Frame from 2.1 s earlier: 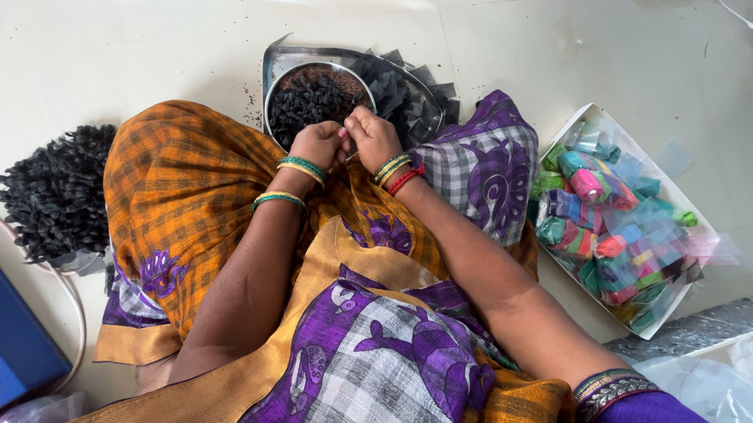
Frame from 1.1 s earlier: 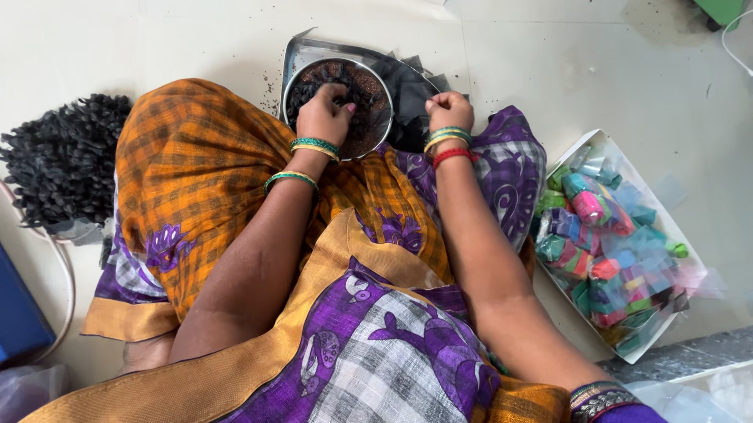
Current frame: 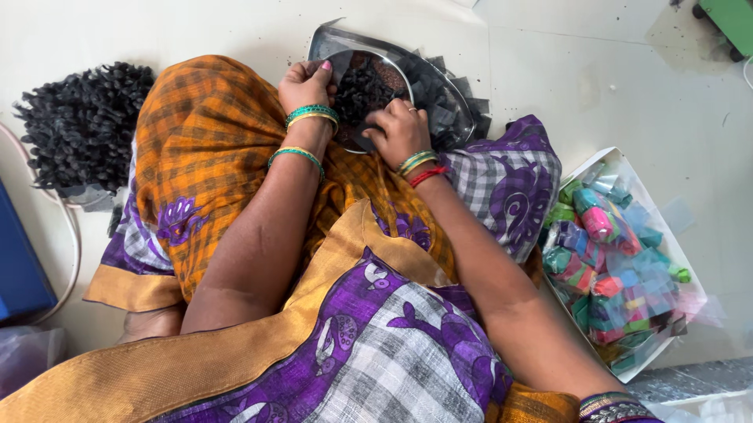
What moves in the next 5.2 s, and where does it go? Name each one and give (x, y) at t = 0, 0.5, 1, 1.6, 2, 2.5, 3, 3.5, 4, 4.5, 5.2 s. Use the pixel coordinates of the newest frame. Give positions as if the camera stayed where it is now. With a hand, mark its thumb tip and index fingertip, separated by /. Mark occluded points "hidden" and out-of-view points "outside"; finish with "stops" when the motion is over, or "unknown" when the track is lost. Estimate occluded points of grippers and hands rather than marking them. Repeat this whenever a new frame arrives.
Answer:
small black sheer fabric square: (338, 65) (347, 68) (304, 45) (384, 102) (391, 111) (390, 123) (386, 108) (383, 116) (384, 120) (389, 112) (403, 127)
left hand: (327, 63)/(326, 66) (336, 70)/(335, 74) (306, 55)/(306, 63) (380, 113)/(379, 110) (375, 116)/(378, 110) (372, 116)/(376, 109) (382, 114)/(382, 108) (380, 119)/(376, 108) (378, 118)/(364, 105) (393, 120)/(399, 106) (396, 133)/(400, 141)
right hand: (367, 136)/(373, 125) (431, 122)/(445, 102) (358, 148)/(370, 145) (391, 103)/(394, 103) (413, 99)/(412, 93) (403, 117)/(399, 110) (391, 114)/(396, 109) (395, 122)/(389, 115) (392, 119)/(390, 112) (401, 111)/(404, 107) (418, 131)/(422, 108)

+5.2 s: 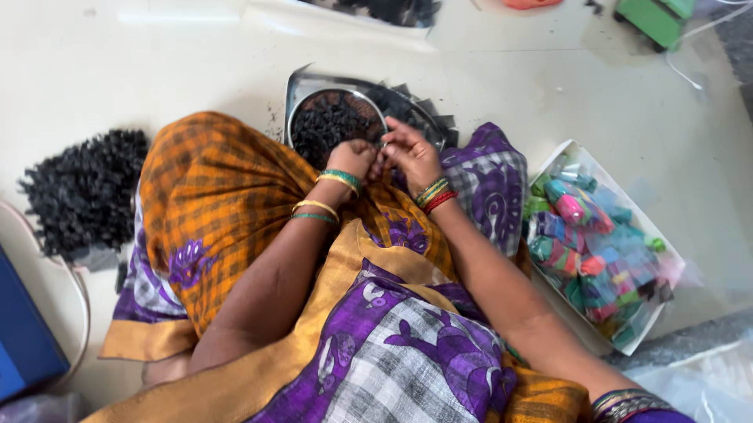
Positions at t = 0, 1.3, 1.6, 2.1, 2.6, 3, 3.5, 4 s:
right hand: (394, 146)/(394, 125) (389, 161)/(388, 160) (387, 164)/(383, 142) (388, 152)/(389, 154) (389, 143)/(393, 150) (392, 139)/(387, 164) (386, 152)/(384, 151) (393, 138)/(389, 160)

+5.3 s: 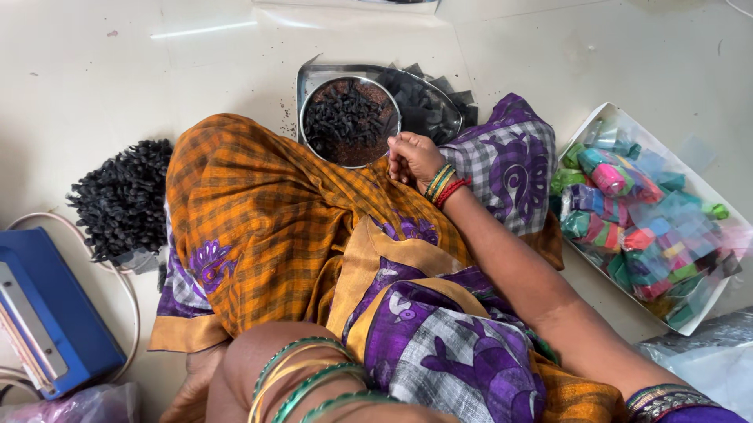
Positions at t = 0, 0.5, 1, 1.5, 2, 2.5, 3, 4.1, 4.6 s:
small black sheer fabric square: hidden hidden hidden hidden (369, 129) (331, 116) (345, 125) (362, 131) (372, 137)
right hand: (391, 138)/(396, 153) (410, 126)/(410, 132) (454, 103)/(456, 92) (440, 114)/(442, 111) (386, 133)/(385, 128) (353, 155)/(352, 145) (364, 131)/(365, 132) (368, 126)/(370, 126) (382, 131)/(375, 126)

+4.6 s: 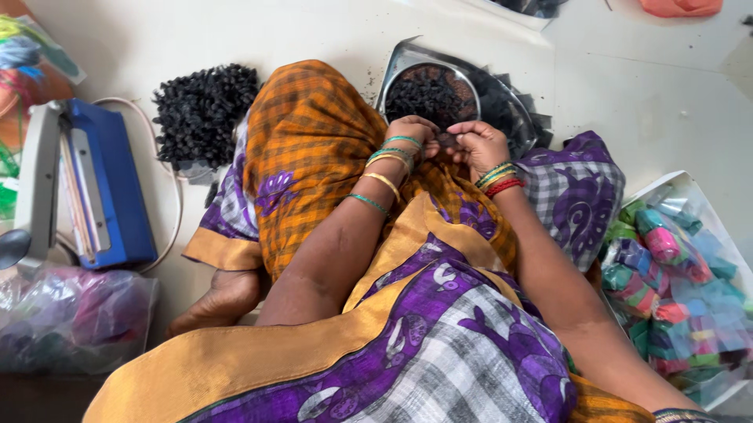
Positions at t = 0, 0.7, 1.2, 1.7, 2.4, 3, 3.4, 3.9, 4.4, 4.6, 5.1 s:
small black sheer fabric square: (446, 139) (443, 131) (443, 140) (436, 135) (441, 130) (431, 126) (438, 132) hidden hidden hidden hidden
left hand: (430, 134)/(436, 127) (438, 140)/(437, 130) (439, 142)/(440, 137) (430, 137)/(426, 123) (438, 135)/(447, 139) (428, 133)/(436, 132) (430, 134)/(435, 140) (434, 141)/(434, 147) (436, 131)/(434, 152) (441, 147)/(438, 158) (433, 143)/(433, 150)
right hand: (459, 136)/(454, 129) (448, 137)/(452, 136) (447, 144)/(446, 139) (445, 137)/(447, 141) (445, 134)/(446, 127) (440, 137)/(438, 132) (454, 138)/(459, 110) (445, 147)/(445, 140) (445, 147)/(445, 140) (443, 149)/(442, 145) (452, 142)/(451, 132)

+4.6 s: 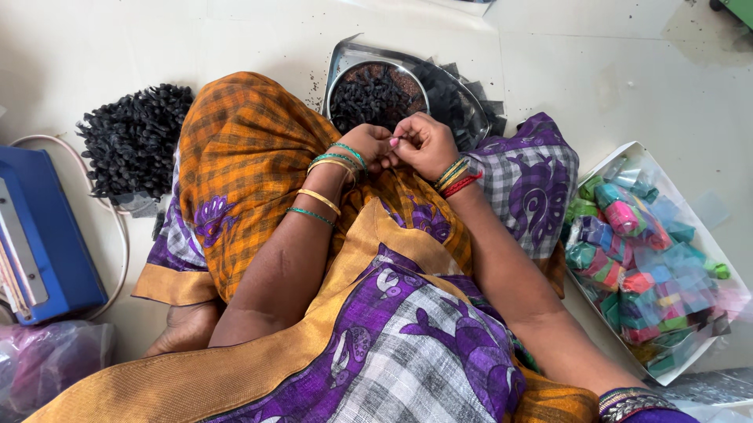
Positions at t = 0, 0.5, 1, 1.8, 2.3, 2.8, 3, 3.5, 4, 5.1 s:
small black sheer fabric square: hidden hidden hidden hidden hidden hidden hidden hidden (446, 126) (402, 129)
left hand: (398, 139)/(397, 151) (390, 136)/(390, 144) (401, 131)/(398, 145) (403, 134)/(399, 136) (396, 132)/(398, 144) (396, 137)/(398, 151) (398, 136)/(390, 149) (412, 192)/(415, 185) (422, 167)/(412, 165) (395, 125)/(392, 129)
right hand: (399, 142)/(397, 138) (407, 134)/(403, 125) (405, 138)/(404, 131) (411, 115)/(410, 141) (405, 132)/(401, 129) (402, 122)/(397, 143) (412, 116)/(410, 144) (460, 149)/(443, 136) (453, 124)/(455, 125) (456, 125)/(460, 123)

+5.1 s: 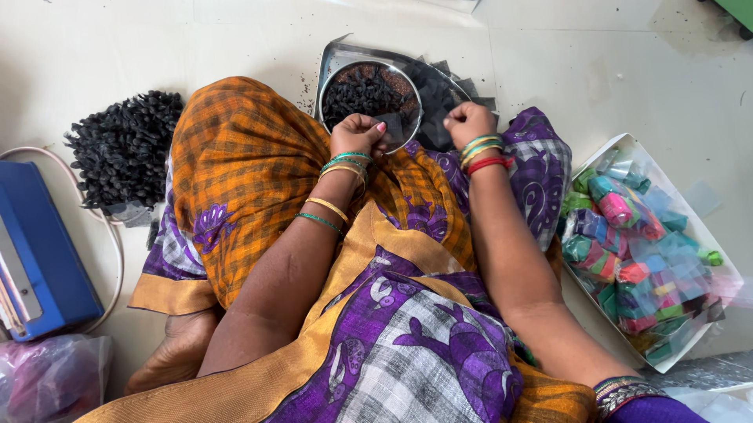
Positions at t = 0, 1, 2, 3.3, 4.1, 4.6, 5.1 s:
small black sheer fabric square: (392, 127) (372, 119) (388, 134) (378, 128) (376, 129) (381, 129) (374, 116)
left hand: (384, 123)/(381, 127) (362, 121)/(362, 118) (380, 134)/(379, 128) (373, 127)/(370, 120) (370, 115)/(360, 110) (381, 133)/(391, 128) (377, 120)/(387, 113)
right hand: (446, 121)/(450, 119) (391, 113)/(393, 113) (387, 127)/(386, 125) (380, 131)/(381, 124) (376, 134)/(383, 135) (386, 128)/(384, 124) (385, 122)/(385, 118)

